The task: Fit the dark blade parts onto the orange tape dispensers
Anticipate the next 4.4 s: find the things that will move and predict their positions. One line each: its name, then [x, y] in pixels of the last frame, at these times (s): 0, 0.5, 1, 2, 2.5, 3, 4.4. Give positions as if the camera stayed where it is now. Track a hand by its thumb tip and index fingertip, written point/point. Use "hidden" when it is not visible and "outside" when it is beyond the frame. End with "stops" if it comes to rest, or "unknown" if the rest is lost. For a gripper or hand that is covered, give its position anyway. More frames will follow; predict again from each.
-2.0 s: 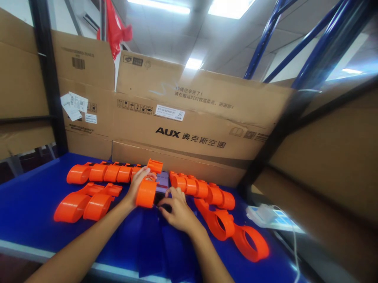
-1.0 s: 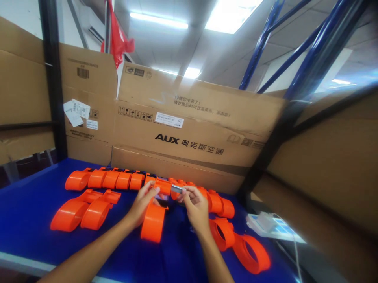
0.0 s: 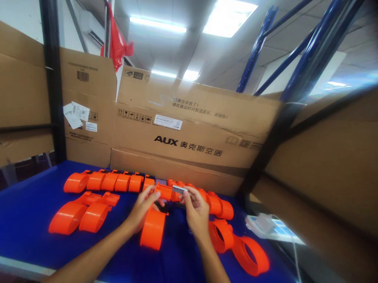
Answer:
orange tape dispenser: [154, 222] [153, 220] [155, 219] [154, 221] [147, 208] [155, 218] [153, 224]
silver metal blade: [179, 189] [178, 191] [172, 186] [165, 185] [156, 178] [162, 182] [161, 182]
black blade cover: hidden hidden hidden hidden [165, 209] [180, 194] [162, 189]
left hand: [159, 191]/[158, 191] [159, 190]/[158, 193] [159, 189]/[158, 190] [161, 191]/[162, 194] [152, 182]/[151, 189] [159, 189]/[158, 187] [161, 194]/[160, 193]
right hand: [185, 191]/[184, 187] [183, 193]/[181, 189] [182, 192]/[181, 187] [174, 198]/[170, 190] [172, 213]/[168, 206] [177, 197]/[178, 190] [174, 198]/[172, 187]

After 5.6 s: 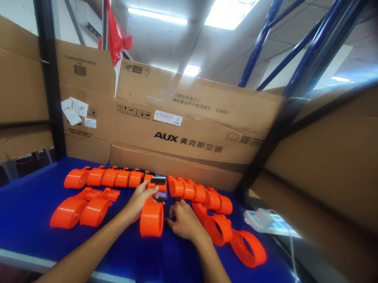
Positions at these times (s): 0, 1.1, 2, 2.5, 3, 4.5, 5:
orange tape dispenser: [152, 213] [155, 219] [156, 219] [153, 228] [150, 236] [147, 226] [149, 225]
black blade cover: [158, 181] [163, 186] [161, 185] [169, 190] [167, 195] hidden hidden
small dark blue clip: hidden [174, 191] [169, 194] [169, 197] [170, 201] [156, 188] [156, 188]
translucent blue plastic plate: hidden hidden hidden hidden hidden [171, 218] [175, 207]
left hand: [159, 186]/[156, 187] [164, 191]/[162, 189] [163, 189]/[160, 188] [168, 194]/[168, 184] [168, 200]/[171, 188] [156, 184]/[165, 181] [156, 186]/[165, 181]
right hand: [169, 217]/[172, 218] [173, 194]/[177, 190] [172, 199]/[168, 196] [181, 192]/[178, 180] [174, 194]/[171, 192] [180, 200]/[184, 208] [182, 192]/[178, 197]

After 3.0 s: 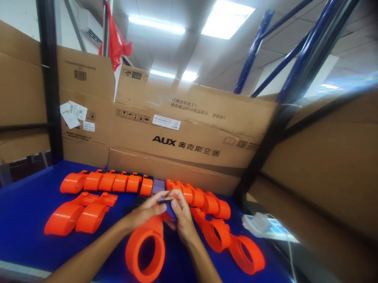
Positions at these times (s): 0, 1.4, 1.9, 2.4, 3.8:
orange tape dispenser: [148, 242] [145, 232] [146, 231] [151, 227] [169, 205]
small dark blue clip: [168, 206] [154, 193] [154, 192] [152, 189] hidden
translucent blue plastic plate: hidden [169, 224] [173, 212] hidden [171, 196]
left hand: [166, 205]/[169, 193] [154, 189]/[163, 185] [154, 190]/[163, 186] [151, 185]/[160, 180] [161, 198]/[153, 177]
right hand: [172, 199]/[170, 196] [178, 205]/[182, 213] [180, 196]/[176, 202] unknown

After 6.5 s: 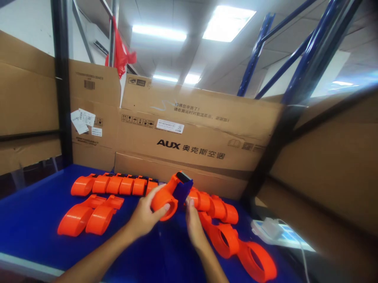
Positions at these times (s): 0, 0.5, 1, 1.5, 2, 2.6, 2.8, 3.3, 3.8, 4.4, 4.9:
orange tape dispenser: [167, 198] [121, 206] [121, 208] [124, 207] [117, 217] stops
orange tape dispenser: [103, 216] [103, 216] [103, 216] [103, 216] [103, 216] [100, 214] [95, 211] [128, 205] [182, 223] [159, 208] [158, 209]
black blade cover: [183, 177] [135, 193] [131, 195] [131, 199] hidden hidden hidden hidden [128, 200] stops
left hand: [167, 204]/[164, 185] [124, 203]/[123, 197] [128, 207]/[123, 201] [135, 202]/[126, 203] [112, 196]/[118, 187] [91, 221]/[112, 192] [88, 218]/[112, 193] [125, 219]/[141, 186] [177, 220]/[180, 185] [161, 184]/[163, 189] [159, 184]/[159, 187]

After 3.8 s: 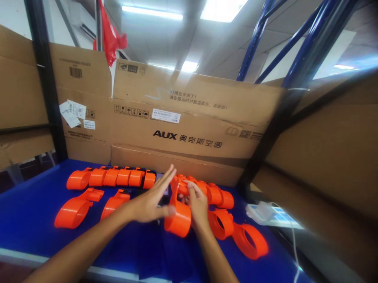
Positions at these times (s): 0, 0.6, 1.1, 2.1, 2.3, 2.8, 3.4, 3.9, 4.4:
orange tape dispenser: [179, 211] [155, 198] [154, 198] [156, 203] [156, 203] [159, 206] [162, 211] [160, 210] [162, 215]
silver metal blade: hidden hidden hidden [174, 199] [170, 207] [176, 191] [182, 183] [182, 184] [179, 185]
left hand: [174, 208]/[177, 174] [158, 174]/[160, 179] [156, 175]/[156, 178] [159, 178]/[159, 181] [160, 178]/[159, 182] [163, 179]/[162, 183] [166, 183]/[166, 187] [165, 182]/[166, 190] [169, 186]/[170, 189]
right hand: [187, 183]/[183, 181] [165, 209]/[164, 208] [159, 224]/[159, 220] [177, 190]/[175, 189] [170, 197]/[170, 195] [177, 189]/[179, 184] [188, 185]/[189, 180] [187, 186]/[187, 182] [183, 188]/[183, 185]

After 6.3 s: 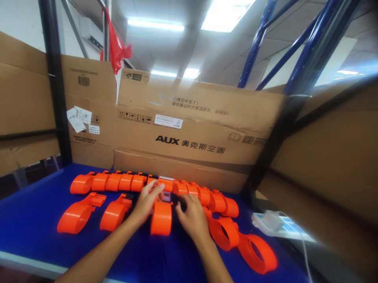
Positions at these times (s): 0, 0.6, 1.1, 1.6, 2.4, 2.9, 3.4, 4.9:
orange tape dispenser: [162, 212] [167, 225] [162, 218] [161, 221] [162, 221] [164, 226] [166, 229] [163, 246]
black blade cover: [179, 201] [176, 190] [169, 185] [169, 186] [169, 187] [171, 191] [173, 192] [177, 200]
small dark blue clip: hidden hidden hidden hidden [181, 208] [185, 201] [184, 197] [179, 206]
left hand: [164, 184]/[163, 188] [174, 195]/[174, 190] [167, 191]/[167, 193] [167, 192]/[167, 193] [169, 192]/[168, 190] [173, 196]/[172, 192] [175, 197]/[174, 193] [179, 206]/[183, 192]
right hand: [179, 201]/[177, 196] [182, 198]/[181, 189] [183, 204]/[179, 203] [189, 242]/[181, 225] [182, 211]/[177, 207] [184, 200]/[185, 198] [183, 201]/[185, 196] [184, 199]/[177, 194]

